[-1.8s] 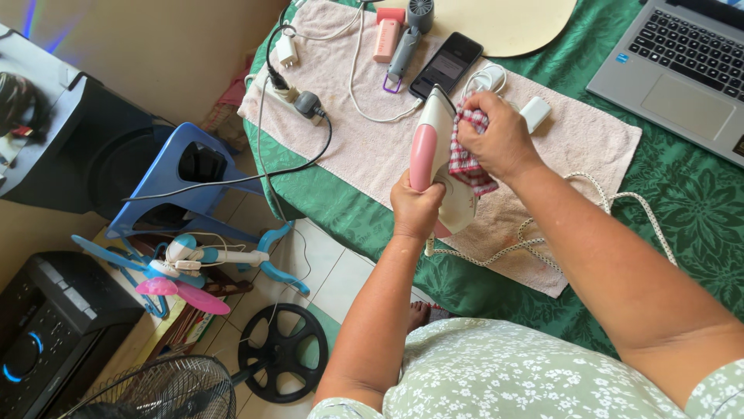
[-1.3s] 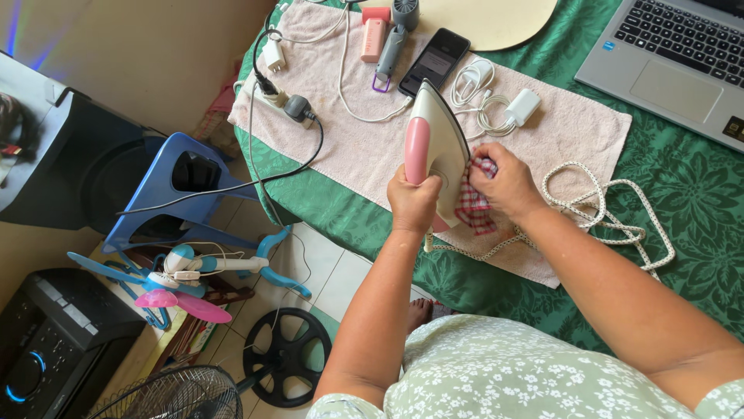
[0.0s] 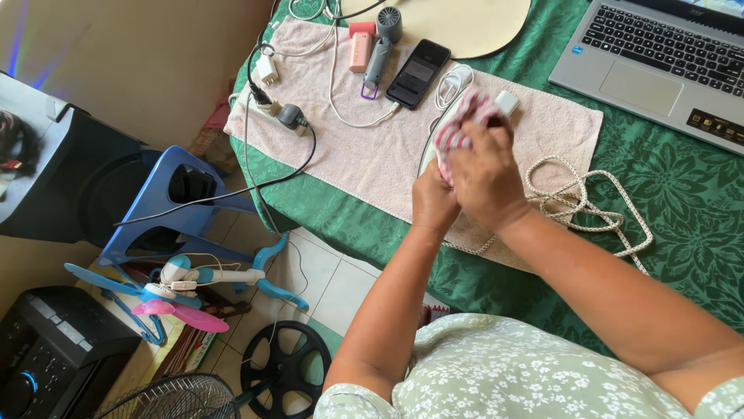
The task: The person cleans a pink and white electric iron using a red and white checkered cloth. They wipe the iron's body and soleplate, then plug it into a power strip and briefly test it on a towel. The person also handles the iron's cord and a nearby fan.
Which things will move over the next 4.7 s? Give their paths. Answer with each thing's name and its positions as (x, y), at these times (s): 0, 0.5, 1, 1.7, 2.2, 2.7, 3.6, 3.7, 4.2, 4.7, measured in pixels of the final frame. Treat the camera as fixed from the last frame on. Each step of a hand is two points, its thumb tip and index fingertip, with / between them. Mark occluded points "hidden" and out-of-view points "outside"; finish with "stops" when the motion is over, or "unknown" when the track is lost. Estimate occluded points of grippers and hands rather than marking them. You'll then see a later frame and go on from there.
pink and white electric iron: (439, 145) (461, 145) (469, 154) (455, 159) (448, 184) (481, 172) (474, 154) (455, 155) (428, 182) (465, 194)
red and white checkered cloth: (467, 122) (467, 220) (468, 233) (400, 213) (428, 132) (434, 224) (409, 223) (409, 223) (409, 219) (383, 186)
left hand: (471, 173)/(454, 165) (453, 176)/(462, 164) (493, 207)/(469, 165) (393, 190)/(386, 163) (416, 99)/(401, 81) (433, 198)/(424, 174) (395, 179)/(392, 161) (390, 181)/(386, 162) (404, 204)/(388, 184) (377, 191)/(365, 163)
right hand: (455, 161)/(454, 156) (473, 200)/(482, 179) (476, 173)/(488, 174) (453, 167)/(453, 168) (435, 190)/(444, 188) (482, 164)/(487, 173) (483, 137)/(481, 144) (459, 142)/(458, 145) (410, 159)/(422, 161) (445, 170)/(456, 171)

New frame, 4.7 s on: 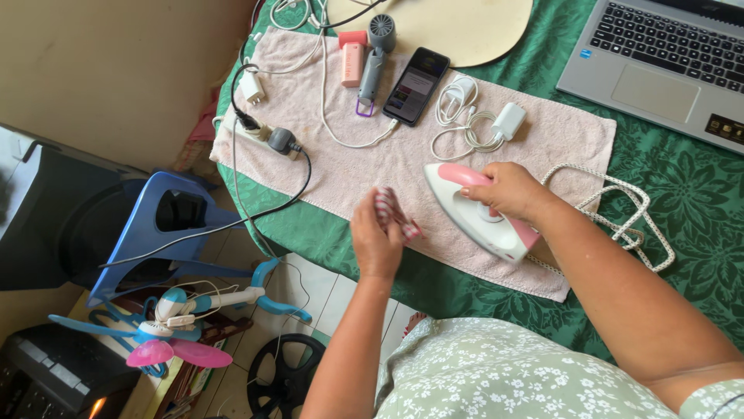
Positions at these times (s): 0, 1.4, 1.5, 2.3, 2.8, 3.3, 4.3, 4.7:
pink and white electric iron: (479, 209) (460, 209) (460, 209) (450, 207) (470, 171) (476, 170) (455, 175) (456, 171)
white charger with coiled cable: (508, 120) (511, 115) (513, 116) (544, 106) stops
left hand: (388, 220)/(373, 191) (376, 208)/(367, 179) (375, 208)/(367, 180) unknown
right hand: (462, 194)/(473, 191) (465, 160)/(466, 148) (464, 158)/(470, 148) (447, 202)/(454, 171) (489, 136)/(478, 138) (493, 147)/(483, 144) (454, 172)/(451, 145) (457, 171)/(456, 139)

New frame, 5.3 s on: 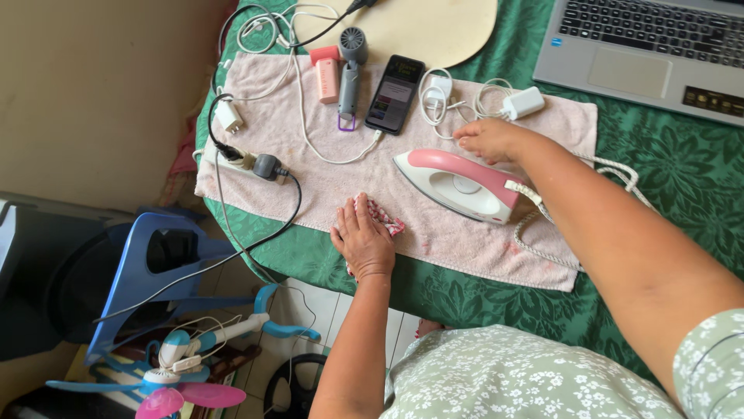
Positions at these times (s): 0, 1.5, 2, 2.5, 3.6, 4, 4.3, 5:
red and white checkered cloth: (382, 219) (373, 234) stops
braided iron cord with plug: (552, 233) (552, 233) (577, 184) (621, 202) (665, 120) (621, 72) (426, 107) (330, 161)
left hand: (375, 222)/(360, 195) (496, 266)/(512, 244) (584, 267)/(607, 247) (680, 288)/(699, 275) outside (717, 106)/(719, 50) (495, 134)/(469, 64) (336, 171)/(290, 127)
right hand: (459, 145)/(453, 139) (561, 225)/(561, 227) (663, 265)/(673, 249) (664, 232)/(664, 222) (674, 199)/(686, 185) (715, 127)/(658, 104) (507, 146)/(523, 103) (370, 219)/(366, 214)

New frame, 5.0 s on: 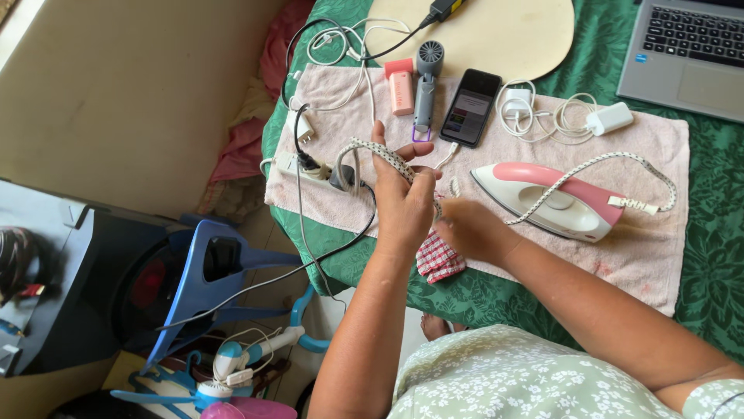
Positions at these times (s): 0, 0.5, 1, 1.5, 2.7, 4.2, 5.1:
braided iron cord with plug: (393, 163) (395, 175) (415, 186) (396, 189) (429, 181) (431, 265) (431, 244)
left hand: (424, 170)/(375, 125) (424, 172)/(396, 152) (443, 204)/(416, 163) (404, 186)/(397, 173) (323, 172)/(334, 160) (420, 235)/(435, 222) (455, 242)/(467, 257)
right hand: (437, 222)/(432, 217) (430, 220)/(432, 211) (437, 234)/(429, 221) (427, 226)/(423, 212) (491, 165)/(484, 170) (482, 205)/(456, 201) (562, 163)/(549, 160)

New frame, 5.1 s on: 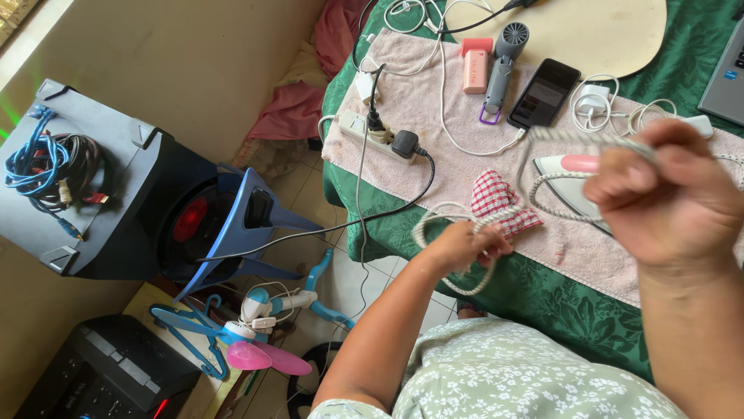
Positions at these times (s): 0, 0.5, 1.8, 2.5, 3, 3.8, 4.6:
braided iron cord with plug: (488, 221) (440, 223) (500, 178) (495, 218) (504, 212) (495, 199) (480, 203)
left hand: (500, 229)/(505, 247) (453, 160)/(480, 171) (475, 165)/(473, 108) (521, 166)/(526, 147) (504, 168)/(507, 162) (453, 205)/(442, 195) (455, 218)/(445, 224)
right hand: (671, 156)/(661, 150) (520, 274)/(507, 270) (478, 214)/(483, 207) (486, 194)/(492, 176) (512, 181)/(508, 150) (534, 147)/(521, 145) (526, 134)/(501, 134)

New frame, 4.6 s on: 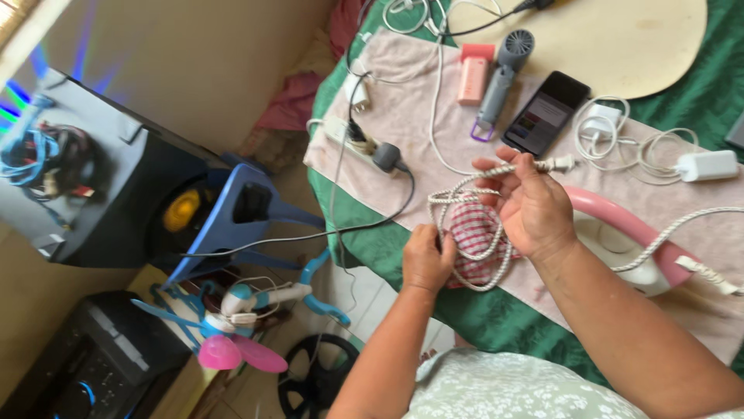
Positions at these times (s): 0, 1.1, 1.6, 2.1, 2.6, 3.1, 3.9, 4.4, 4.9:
braided iron cord with plug: (474, 221) (471, 241) (493, 190) (476, 198) (471, 209) (507, 179) hidden hidden hidden
left hand: (449, 231)/(439, 236) (441, 270)/(431, 244) (438, 242)/(422, 216) (453, 215)/(449, 206) (455, 218)/(447, 232) (439, 207)/(440, 213) outside outside outside
right hand: (527, 156)/(502, 153) (439, 256)/(431, 235) (472, 176)/(466, 183) (458, 147)/(476, 138) (447, 162)/(465, 173) (401, 165)/(397, 146) (196, 384)/(188, 384) (138, 401)/(135, 402) (146, 394)/(147, 394)

